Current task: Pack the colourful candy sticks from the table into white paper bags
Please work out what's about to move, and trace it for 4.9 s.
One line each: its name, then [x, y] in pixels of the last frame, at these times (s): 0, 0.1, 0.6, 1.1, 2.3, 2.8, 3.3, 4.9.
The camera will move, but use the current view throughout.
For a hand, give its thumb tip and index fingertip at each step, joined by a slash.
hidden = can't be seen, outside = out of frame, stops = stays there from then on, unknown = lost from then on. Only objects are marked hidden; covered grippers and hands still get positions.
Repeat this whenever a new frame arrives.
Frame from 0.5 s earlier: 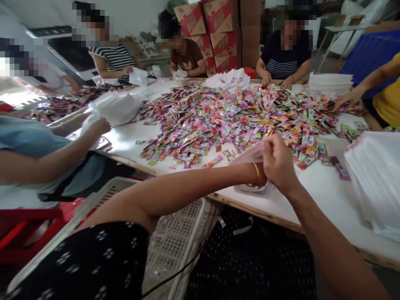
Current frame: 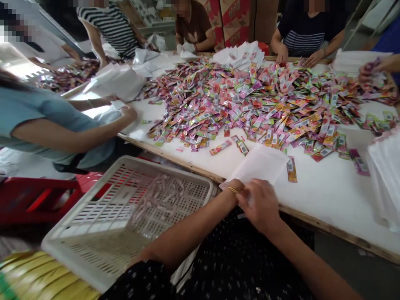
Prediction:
white padded paper bag: [259, 169] [257, 174] [258, 175] [260, 178] [279, 191] [277, 191] [280, 181] hidden
right hand: [239, 195]/[242, 190] [254, 200]/[265, 197] [262, 206]/[263, 211] [270, 208]/[270, 211] [317, 225]/[314, 218] [299, 218]/[283, 208] [296, 203]/[297, 207] unknown

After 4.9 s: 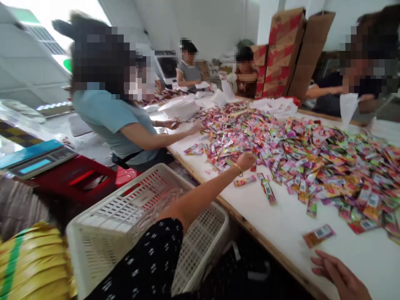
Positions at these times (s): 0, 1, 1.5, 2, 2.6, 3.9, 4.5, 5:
bunch of pink and orange candy sticks: [253, 164] [277, 190] [276, 201] [277, 202] [281, 197] [287, 213] [290, 225] [298, 226]
orange and pink candy stick: [318, 236] [318, 236] [318, 236] [319, 234] [316, 216] hidden hidden hidden
left hand: [256, 155]/[255, 156] [273, 191]/[269, 193] [268, 179]/[267, 179] [242, 238]/[240, 240] [274, 202]/[275, 198] [297, 214]/[288, 215] [290, 222]/[287, 224] [317, 230]/[306, 230]

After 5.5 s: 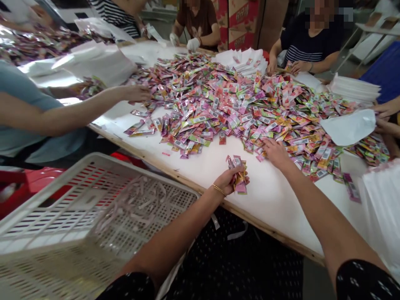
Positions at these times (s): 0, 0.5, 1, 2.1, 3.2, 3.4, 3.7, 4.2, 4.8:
white padded paper bag: hidden hidden outside [329, 230] [287, 237] [291, 230] [295, 225] [286, 220] [273, 208]
bunch of pink and orange candy sticks: [238, 173] [243, 173] [278, 184] [274, 161] [266, 172] [275, 164] [311, 157] [282, 167] hidden
left hand: [246, 168]/[245, 168] [255, 170]/[253, 168] [289, 189]/[285, 183] [283, 158]/[285, 162] [271, 185]/[269, 176] [275, 177]/[272, 157] [295, 170]/[303, 148] [268, 182]/[275, 176] [273, 179]/[284, 177]
right hand: [267, 151]/[262, 150] [267, 173]/[266, 177] unknown

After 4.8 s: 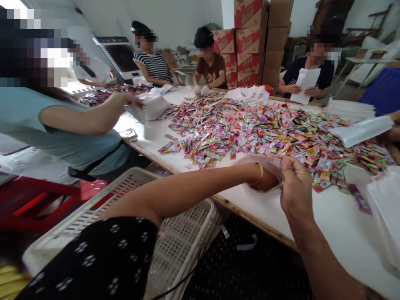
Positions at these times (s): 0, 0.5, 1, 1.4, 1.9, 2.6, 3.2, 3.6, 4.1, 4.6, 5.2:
white padded paper bag: [261, 179] [287, 202] [302, 215] [297, 212] stops
bunch of green and pink candy sticks: hidden hidden hidden [251, 164] [232, 173] [225, 171] [217, 169] [218, 170] [218, 170] [233, 165] [283, 180]

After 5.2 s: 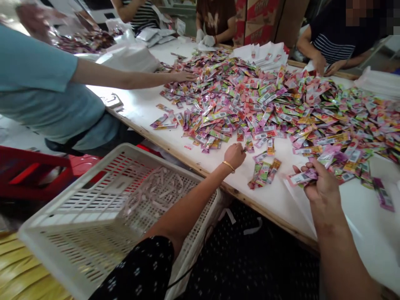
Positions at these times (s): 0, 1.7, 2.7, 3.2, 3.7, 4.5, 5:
white padded paper bag: [334, 225] [334, 225] [324, 207] [325, 204] [326, 199] [324, 197] outside
bunch of green and pink candy sticks: [309, 174] [277, 173] [311, 149] outside [389, 183] hidden hidden
left hand: [244, 154]/[246, 154] [295, 170]/[289, 168] [320, 153]/[312, 144] outside [381, 198]/[385, 184] [316, 198]/[325, 204] unknown
right hand: [310, 158]/[315, 163] [301, 161]/[273, 156] [322, 149]/[321, 154] unknown

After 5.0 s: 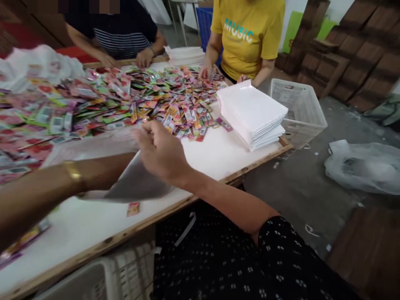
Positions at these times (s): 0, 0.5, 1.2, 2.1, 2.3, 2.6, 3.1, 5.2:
white padded paper bag: [116, 167] [136, 172] [167, 194] [172, 193] [190, 185] [208, 175] [190, 192] hidden
thin white backing strip: hidden hidden hidden [180, 232] [163, 257] [140, 280] hidden hidden
right hand: [127, 128]/[131, 135] [131, 123]/[145, 131] [180, 202]/[192, 206] [189, 214]/[199, 207] [203, 203]/[210, 193] [222, 180]/[226, 177] [231, 197]/[222, 184] unknown

